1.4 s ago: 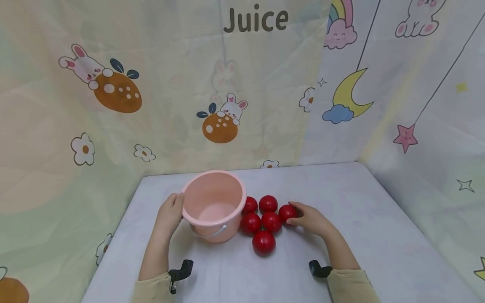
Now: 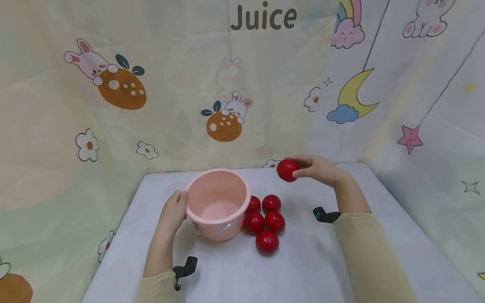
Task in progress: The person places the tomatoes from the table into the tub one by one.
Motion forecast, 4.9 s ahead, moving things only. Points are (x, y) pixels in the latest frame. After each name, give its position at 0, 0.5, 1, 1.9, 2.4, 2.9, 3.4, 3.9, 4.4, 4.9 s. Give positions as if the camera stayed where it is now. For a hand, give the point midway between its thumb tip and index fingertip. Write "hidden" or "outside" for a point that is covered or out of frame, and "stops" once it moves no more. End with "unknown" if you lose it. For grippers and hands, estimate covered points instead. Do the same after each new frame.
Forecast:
red tomato: (287, 170) (240, 155) (208, 178) (207, 213) (217, 212) stops
right hand: (290, 169) (242, 154) (207, 176) (206, 203) (206, 202) (207, 179) (264, 169) (272, 196) (272, 202) (273, 202)

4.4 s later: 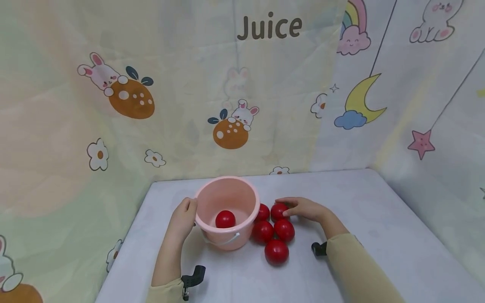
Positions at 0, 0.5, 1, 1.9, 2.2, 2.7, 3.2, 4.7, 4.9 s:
red tomato: (280, 212) (280, 212) (282, 206) (270, 166) (250, 164) (218, 181) (213, 200) (221, 226) (221, 226)
right hand: (280, 209) (281, 209) (284, 203) (272, 163) (250, 161) (218, 179) (212, 199) (217, 181) (233, 170)

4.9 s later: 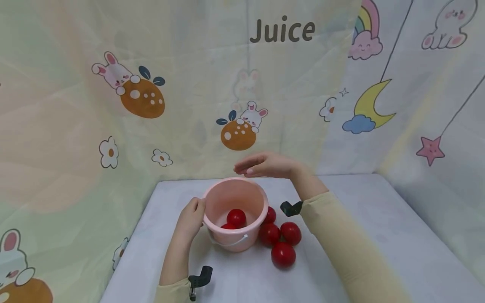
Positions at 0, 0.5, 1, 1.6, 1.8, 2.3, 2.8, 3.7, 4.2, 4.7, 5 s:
red tomato: (291, 233) (291, 233) (291, 233) (292, 232) (292, 232) (293, 232) (294, 229) (291, 188) (278, 174) (258, 169) (245, 175)
right hand: (243, 171) (286, 194) (291, 225) (292, 230) (293, 230) (293, 230) (294, 225) (291, 186) (278, 172) (259, 166) (245, 171)

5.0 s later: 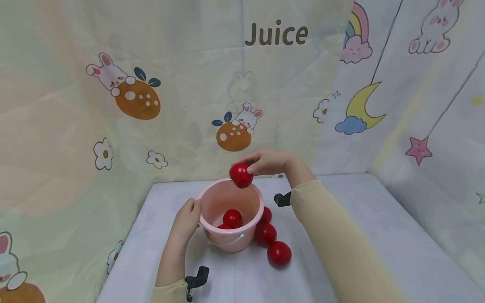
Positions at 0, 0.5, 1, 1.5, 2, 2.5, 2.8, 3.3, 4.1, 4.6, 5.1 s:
red tomato: (241, 175) (221, 185) (218, 200) (219, 211) (218, 215) stops
right hand: (241, 171) (221, 182) (216, 197) (217, 209) (215, 209) (219, 185) (248, 168) (270, 202) (267, 213) stops

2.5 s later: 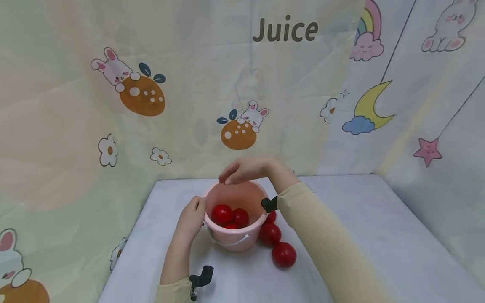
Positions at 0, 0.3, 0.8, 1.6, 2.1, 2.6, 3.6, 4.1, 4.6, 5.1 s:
red tomato: (271, 217) (271, 217) (271, 217) (271, 214) (271, 214) (271, 214) (277, 201) (284, 179) (277, 165) (258, 163)
right hand: (224, 184) (254, 168) (275, 202) (271, 213) (269, 214) (270, 214) (281, 200) (288, 177) (281, 164) (262, 161)

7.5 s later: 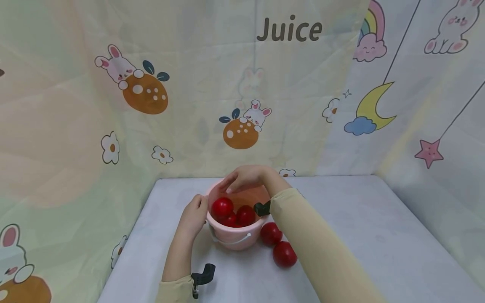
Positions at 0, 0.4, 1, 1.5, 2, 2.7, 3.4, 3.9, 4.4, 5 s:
red tomato: (271, 234) (271, 234) (271, 234) (271, 234) (271, 233) (272, 233) (279, 218) (285, 197) (285, 182) (267, 166)
right hand: (224, 191) (227, 179) (274, 171) (273, 215) (272, 225) (273, 230) (280, 215) (287, 194) (287, 179) (269, 162)

